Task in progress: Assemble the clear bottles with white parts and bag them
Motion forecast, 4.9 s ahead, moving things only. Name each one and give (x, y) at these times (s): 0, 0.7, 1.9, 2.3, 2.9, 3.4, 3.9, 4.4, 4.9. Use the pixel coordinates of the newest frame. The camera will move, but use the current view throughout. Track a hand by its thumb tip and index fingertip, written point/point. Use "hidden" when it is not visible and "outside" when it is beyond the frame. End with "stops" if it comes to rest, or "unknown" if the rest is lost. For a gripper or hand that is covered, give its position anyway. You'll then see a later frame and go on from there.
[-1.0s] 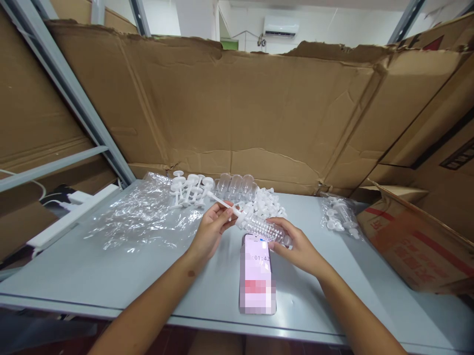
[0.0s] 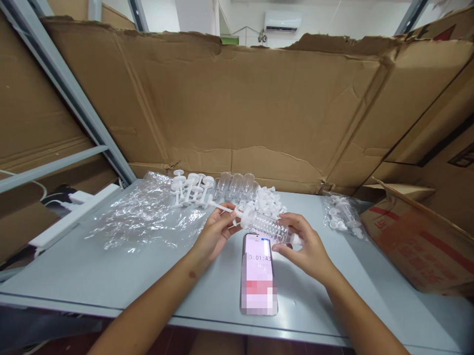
clear ribbed bottle with white nozzle: (271, 230) (273, 232) (278, 230) (274, 234) (273, 231) (269, 230) (271, 228) (276, 234) (294, 219)
white plunger with cap: (232, 212) (231, 224) (233, 222) (230, 223) (232, 224) (227, 222) (226, 228) (238, 237) (270, 214)
left hand: (236, 213)/(234, 208) (249, 237)/(252, 216) (245, 230)/(250, 214) (243, 225)/(252, 226) (246, 224)/(252, 230) (247, 225)/(250, 221) (249, 233)/(248, 217) (263, 250)/(261, 222) (237, 222)/(234, 194)
right hand: (274, 245)/(279, 220) (287, 242)/(285, 222) (291, 241)/(305, 224) (285, 247)/(301, 228) (281, 241)/(295, 226) (277, 240)/(289, 230) (281, 238)/(286, 222) (282, 229)/(271, 222) (299, 217)/(294, 210)

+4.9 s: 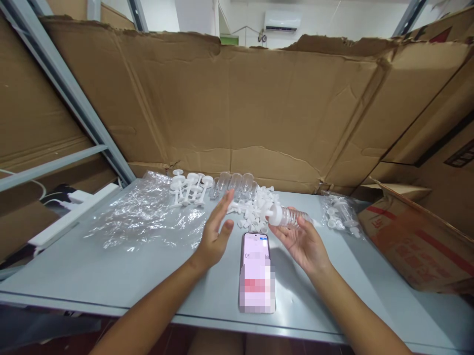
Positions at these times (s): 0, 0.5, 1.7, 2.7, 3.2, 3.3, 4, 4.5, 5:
clear ribbed bottle with white nozzle: (292, 218) (297, 213) (303, 209) (290, 211) (290, 211) (290, 211) (295, 212) (298, 213) (306, 236)
white plunger with cap: (268, 213) (271, 216) (280, 229) (276, 238) (276, 237) (276, 237) (276, 238) (279, 241) (280, 260)
clear plastic bag: (189, 229) (189, 229) (197, 229) (197, 230) (206, 226) (209, 226) (231, 244) (242, 221) (219, 233)
left hand: (235, 221)/(232, 193) (257, 240)/(258, 210) (206, 217)/(204, 219) (211, 228)/(204, 232) (228, 233)/(212, 234) (232, 241)/(215, 238) (234, 241)/(227, 242) (233, 221)/(231, 221) (252, 248)/(262, 243)
right hand: (297, 216)/(291, 209) (291, 218)/(292, 224) (288, 219)/(283, 208) (280, 227)/(272, 221) (279, 226)/(271, 221) (278, 226)/(270, 221) (284, 232)/(271, 222) (289, 235)/(272, 213) (300, 269)/(268, 220)

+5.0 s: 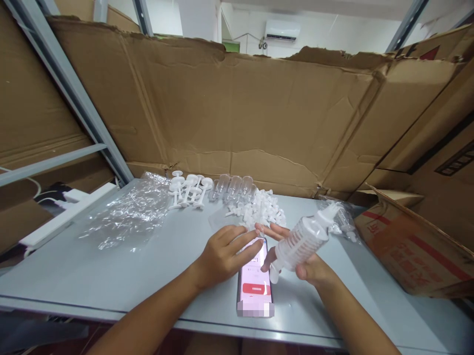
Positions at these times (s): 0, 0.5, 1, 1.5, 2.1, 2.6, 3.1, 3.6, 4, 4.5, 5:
clear ribbed bottle with white nozzle: (305, 240) (285, 246) (281, 235) (270, 238) (262, 231) (257, 233) (257, 235) (246, 242) (241, 244) hidden hidden
white plunger with cap: (280, 263) (274, 268) hidden hidden (284, 240) (279, 241) (277, 241) (273, 248) (268, 242) (271, 250) (267, 257)
clear plastic bag: (222, 235) (206, 235) (215, 219) (213, 219) (207, 228) (203, 240) (201, 247) (202, 254) (204, 245) (207, 242) (207, 242)
left hand: (252, 250)/(262, 246) (262, 265)/(265, 255) (250, 242)/(246, 244) (236, 230)/(232, 240) (234, 224)/(230, 234) (245, 235)/(241, 239) (253, 244)/(249, 250) (256, 246)/(254, 251) (249, 236)/(247, 245) (258, 248)/(254, 257) (256, 259)/(254, 259)
right hand: (300, 272)/(268, 223) (280, 275)/(262, 233) (274, 259)/(265, 234) (268, 256)/(263, 231) (273, 247)/(271, 226) (268, 249)/(269, 229) (268, 252)/(271, 221) (268, 249)/(269, 229) (279, 236)/(269, 229) (265, 249)/(259, 238) (273, 261)/(269, 255)

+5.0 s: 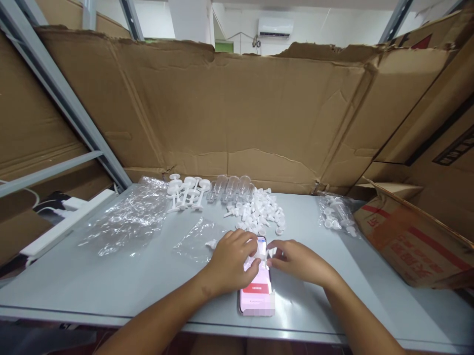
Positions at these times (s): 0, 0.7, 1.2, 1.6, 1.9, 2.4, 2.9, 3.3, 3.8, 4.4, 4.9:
clear ribbed bottle with white nozzle: hidden hidden hidden hidden hidden (234, 232) (234, 230) (233, 234) (218, 240) (218, 244) (224, 262)
white plunger with cap: (266, 255) (263, 249) (259, 245) (258, 243) (255, 240) (254, 237) hidden hidden hidden (236, 245) (247, 256)
clear plastic bag: (205, 244) (208, 241) (210, 229) (212, 226) (212, 224) (212, 225) (215, 227) (214, 231) (211, 243) (220, 246) (228, 259)
left hand: (255, 258)/(253, 258) (253, 263)/(255, 259) (254, 255)/(249, 247) (252, 254)/(248, 245) (247, 250)/(244, 242) (245, 254)/(245, 246) (253, 260)/(252, 263) (251, 255)/(254, 259) (259, 258)/(262, 260) (227, 225)/(232, 215) (237, 240)/(238, 231)
right hand: (272, 260)/(269, 254) (275, 243)/(278, 253) (268, 248)/(274, 248) (262, 254)/(260, 248) (266, 243)/(264, 241) (268, 237)/(269, 236) (273, 231)/(272, 231) (263, 243)/(260, 238) (267, 244)/(255, 232) (270, 242)/(276, 250) (269, 236)/(272, 244)

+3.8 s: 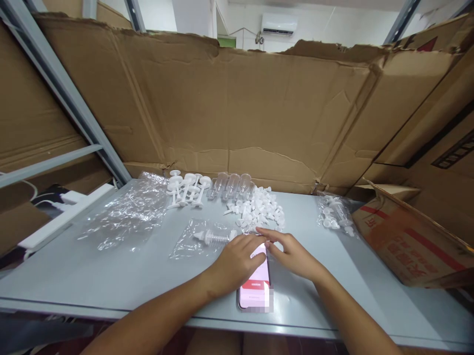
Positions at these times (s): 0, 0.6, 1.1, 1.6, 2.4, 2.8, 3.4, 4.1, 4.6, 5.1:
clear ribbed bottle with white nozzle: (218, 237) (218, 241) (224, 259) (226, 255) (261, 251) (267, 255) (261, 265) (253, 253) (264, 281) (263, 282)
white plunger with cap: hidden (236, 242) (247, 253) (246, 233) (265, 222) (266, 223) (254, 235) (246, 223) (265, 246) (263, 247)
clear plastic bag: (211, 240) (221, 243) (228, 256) (224, 253) (265, 214) (264, 222) (256, 239) (242, 219) (251, 263) (250, 268)
left hand: (258, 255)/(262, 257) (227, 222)/(233, 213) (238, 237)/(239, 228) (233, 219)/(229, 222) (243, 225)/(243, 221) (249, 230)/(241, 231) (254, 236)/(261, 228) (242, 225)/(239, 224) (255, 237)/(259, 234) (246, 225)/(250, 223)
right hand: (267, 242)/(255, 229) (269, 240)/(275, 248) (269, 234)/(272, 242) (297, 228)/(278, 213) (274, 234)/(267, 216) (275, 226)/(268, 217) (268, 235)/(261, 226) (262, 264)/(250, 239) (269, 233)/(263, 226) (266, 242)/(258, 230)

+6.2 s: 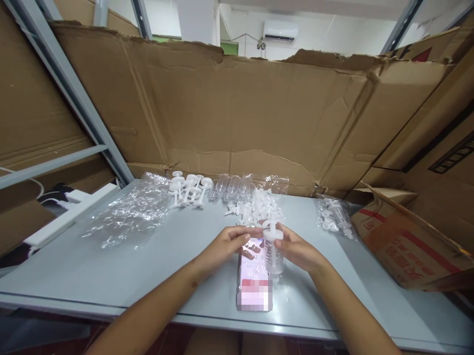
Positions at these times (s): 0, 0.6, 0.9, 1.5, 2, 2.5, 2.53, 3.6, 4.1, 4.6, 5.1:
clear ribbed bottle with white nozzle: (274, 255) (275, 239) (293, 222) (299, 217) (298, 223) (291, 233) (291, 233) (293, 242) (292, 241) (294, 235) (289, 241)
white plunger with cap: (273, 229) (267, 212) (286, 198) (287, 194) (278, 212) (272, 224) (271, 224) (270, 232) (269, 230) (271, 223) (265, 234)
clear plastic bag: (264, 230) (260, 209) (276, 199) (282, 195) (279, 212) (278, 238) (278, 238) (275, 245) (275, 244) (270, 223) (271, 242)
left hand: (254, 235)/(262, 233) (246, 224)/(253, 216) (245, 229)/(250, 217) (242, 229)/(253, 223) (234, 232)/(243, 228) (229, 238)/(235, 234) (229, 238)/(236, 233) (231, 222)/(243, 207) (236, 227)/(243, 210) (228, 215)/(227, 198) (241, 230)/(243, 230)
right hand: (275, 240)/(264, 224) (273, 246)/(264, 225) (289, 231)/(283, 213) (290, 222)/(292, 210) (293, 234)/(289, 222) (292, 246)/(285, 237) (292, 247)/(284, 238) (290, 257)/(280, 240) (290, 258)/(279, 238) (288, 250)/(280, 227) (286, 256)/(278, 233)

